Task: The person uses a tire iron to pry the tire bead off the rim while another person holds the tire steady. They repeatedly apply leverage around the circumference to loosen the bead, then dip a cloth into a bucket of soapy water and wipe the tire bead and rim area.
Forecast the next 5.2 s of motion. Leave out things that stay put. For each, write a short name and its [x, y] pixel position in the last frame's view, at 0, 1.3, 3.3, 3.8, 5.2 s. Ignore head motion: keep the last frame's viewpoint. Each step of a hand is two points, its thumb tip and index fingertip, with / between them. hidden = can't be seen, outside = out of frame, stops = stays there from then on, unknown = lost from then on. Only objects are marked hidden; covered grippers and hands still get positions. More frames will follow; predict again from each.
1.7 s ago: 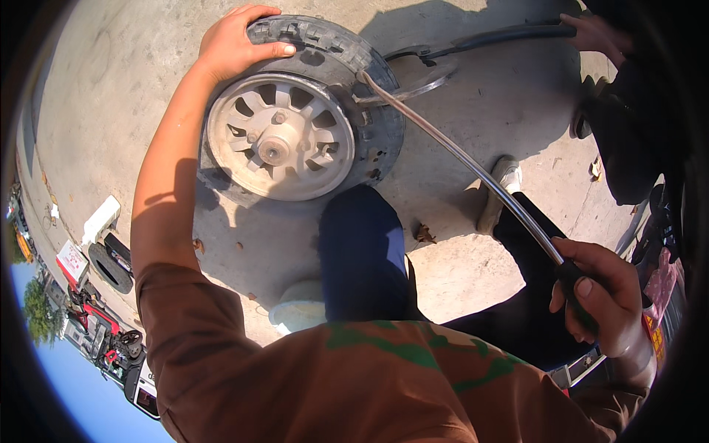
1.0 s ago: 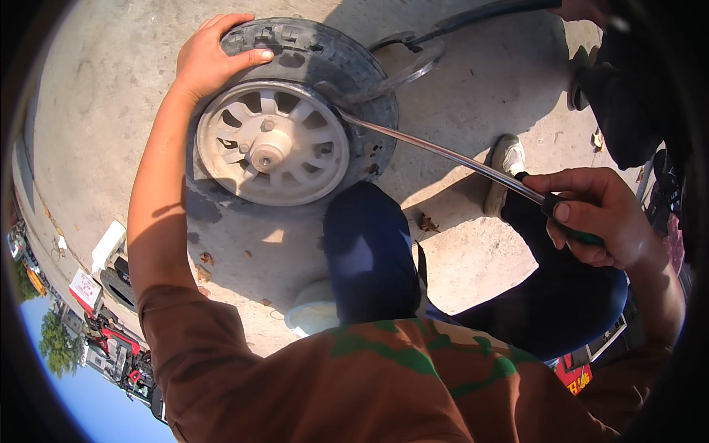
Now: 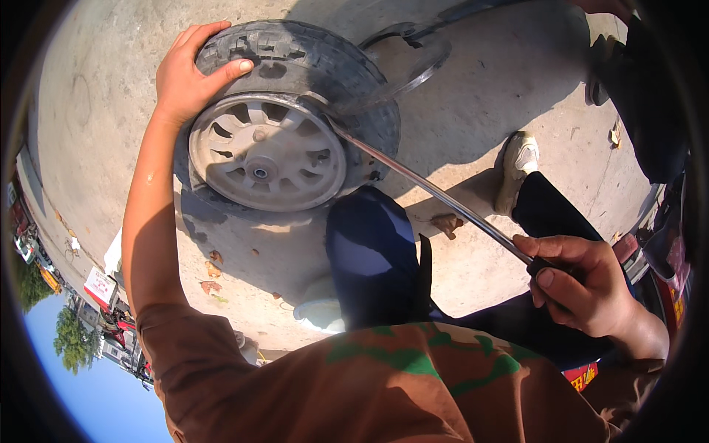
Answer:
tire iron with green and black handle: [449, 200] [436, 219] [390, 224] [353, 107] [418, 252]
wheel with worn tire and silver rim: [284, 128] [274, 131] [261, 138] stops
left hand: [246, 65]/[227, 27] [260, 70]/[231, 33] [449, 280]/[446, 272] [399, 152]/[398, 150] [340, 281]/[340, 282]
right hand: [541, 278]/[518, 248] [499, 288]/[472, 249] [409, 225]/[430, 231] [435, 80]/[487, 69] [445, 272]/[410, 235]

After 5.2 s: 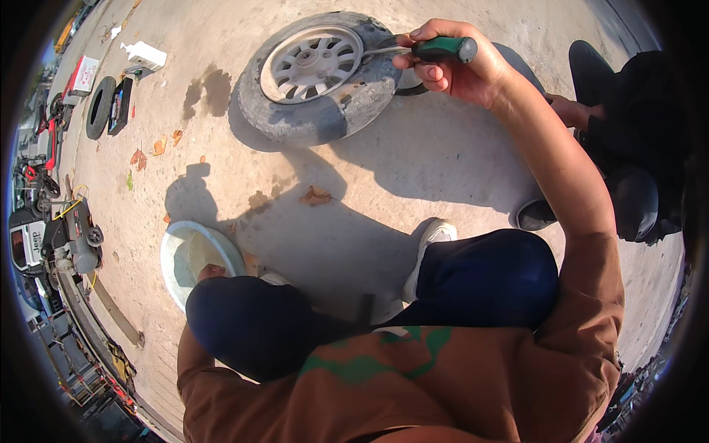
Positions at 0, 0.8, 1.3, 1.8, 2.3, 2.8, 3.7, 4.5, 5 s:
tire iron with green and black handle: [397, 49] [383, 48] [328, 38] [262, 68] [272, 90] [443, 132] [429, 173] [420, 167] [420, 161]
wheel with worn tire and silver rim: [316, 74] [316, 74] [316, 74] [316, 74] [316, 74] [316, 74] [305, 90] [296, 97] [295, 98]
left hand: [220, 266]/[218, 269] [212, 224]/[211, 227] [214, 202]/[210, 202] [369, 166]/[367, 177] [345, 137]/[360, 130] [334, 127]/[349, 141] [286, 139]/[303, 154] [263, 153]/[281, 158] [281, 145]/[294, 146]
right hand: [413, 25]/[399, 42] [398, 13]/[370, 46] outside/[316, 37] [264, 50]/[269, 72] [263, 137]/[270, 128] [473, 203]/[472, 176] [465, 220]/[461, 201] [460, 214]/[456, 196] [469, 226]/[460, 201]

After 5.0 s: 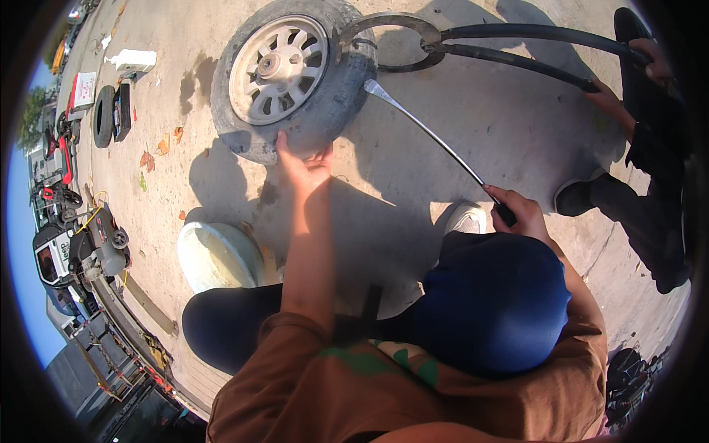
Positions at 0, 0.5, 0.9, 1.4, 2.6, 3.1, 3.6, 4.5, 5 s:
tire iron with green and black handle: [441, 142] [450, 164] stops
wheel with worn tire and silver rim: [288, 78] [279, 78] [271, 88] [268, 99] [270, 84] [267, 82] [269, 85] [264, 88] [281, 79]
left hand: [280, 132]/[297, 128] [269, 144]/[285, 138] [267, 156]/[283, 150] [257, 169]/[272, 157] [263, 153]/[295, 147] [289, 133]/[301, 134] [294, 138]/[310, 138] [296, 134]/[311, 136] [280, 138]/[297, 138]
right hand: [499, 217]/[490, 189] [431, 147]/[437, 132] [338, 84]/[351, 94] [331, 113]/[347, 117] [315, 118]/[328, 123] [317, 113]/[327, 121] [323, 115]/[333, 122] [338, 90]/[341, 112] [420, 148]/[429, 135]

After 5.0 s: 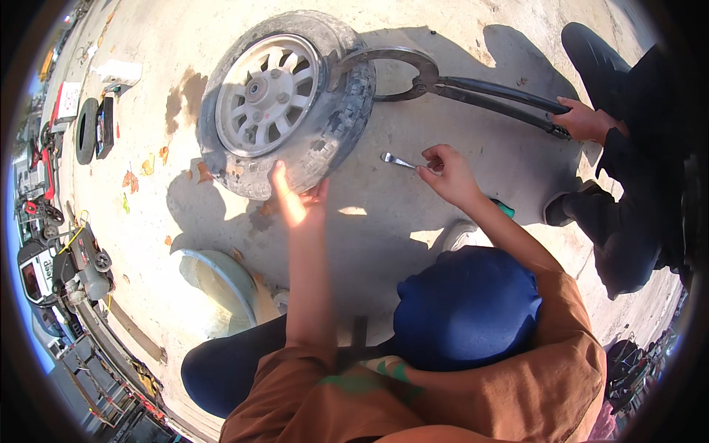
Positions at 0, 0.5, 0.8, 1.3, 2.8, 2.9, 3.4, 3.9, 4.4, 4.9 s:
tire iron with green and black handle: [425, 171] [445, 182] [437, 179] [426, 161] [379, 27] [365, 18] [366, 10] [362, 9] [385, 65] [403, 91]
left hand: [277, 163]/[290, 163] [267, 164]/[281, 160] [265, 161]/[281, 153] [269, 160]/[281, 161] [295, 153]/[301, 157] [295, 153]/[300, 156] [291, 155]/[300, 159] [293, 156]/[298, 158] [288, 157]/[291, 161] [297, 156]/[300, 173]
right hand: [417, 172]/[424, 159] [480, 218]/[482, 203] [482, 209]/[482, 196] [477, 220]/[473, 198] [442, 76]/[416, 43] [425, 66]/[404, 37] [415, 53]/[399, 39] [416, 49]/[399, 39] [464, 136]/[447, 95] [477, 165]/[459, 122]

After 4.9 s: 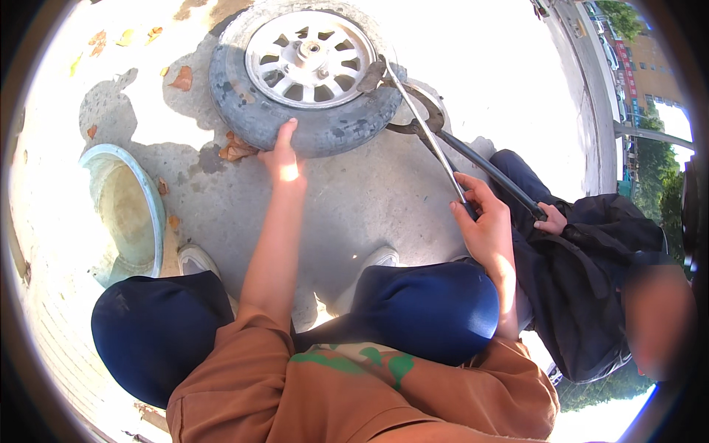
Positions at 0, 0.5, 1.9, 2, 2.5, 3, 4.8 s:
tire iron with green and black handle: [430, 135] [430, 139] [423, 154] [425, 154] [427, 161] [430, 161] [442, 201]
left hand: [296, 123]/[272, 138] [297, 122]/[275, 129] [289, 117]/[283, 128] [290, 117]/[286, 126] [288, 115]/[286, 124] [282, 117]/[275, 124] [274, 99]/[281, 101]
right hand: [456, 207]/[459, 177] [456, 208]/[458, 179] [440, 222]/[443, 184] [444, 225]/[448, 188] [443, 236]/[446, 207] [445, 230]/[450, 203] [445, 241]/[453, 222]

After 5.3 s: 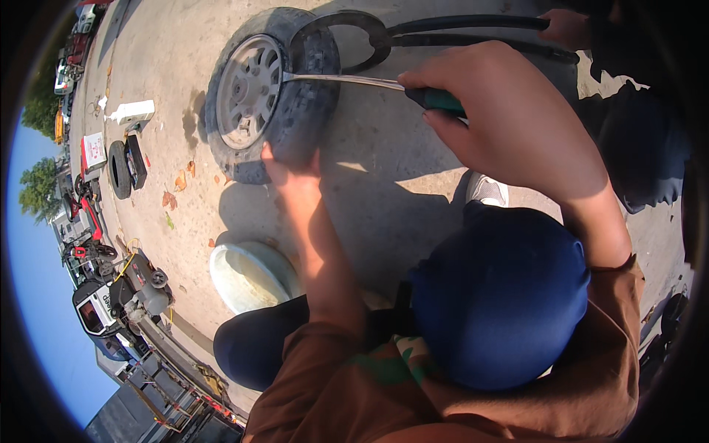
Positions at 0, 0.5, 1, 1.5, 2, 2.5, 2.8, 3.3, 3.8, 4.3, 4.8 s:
tire iron with green and black handle: [371, 81] [341, 61] [362, 92] [371, 92] [354, 72] [386, 121] [356, 136] [325, 149] [327, 143] [336, 139] [352, 147]
left hand: [262, 141]/[282, 130] [265, 140]/[281, 136] [270, 145]/[285, 135] [279, 160]/[299, 151] [371, 129]/[343, 125] [406, 120]/[378, 120] [392, 129]/[366, 129] [371, 142]/[342, 142] [373, 148]/[337, 139] [380, 140]/[343, 134] [390, 142]/[355, 135]
right hand: [434, 99]/[414, 71] [399, 61]/[414, 63] [454, 136]/[418, 109] [468, 118]/[437, 88] [443, 85]/[406, 50] [431, 146]/[423, 140] [388, 197]/[383, 157] [339, 224]/[344, 164] [353, 215]/[348, 144] [376, 207]/[365, 140] [402, 214]/[393, 169]

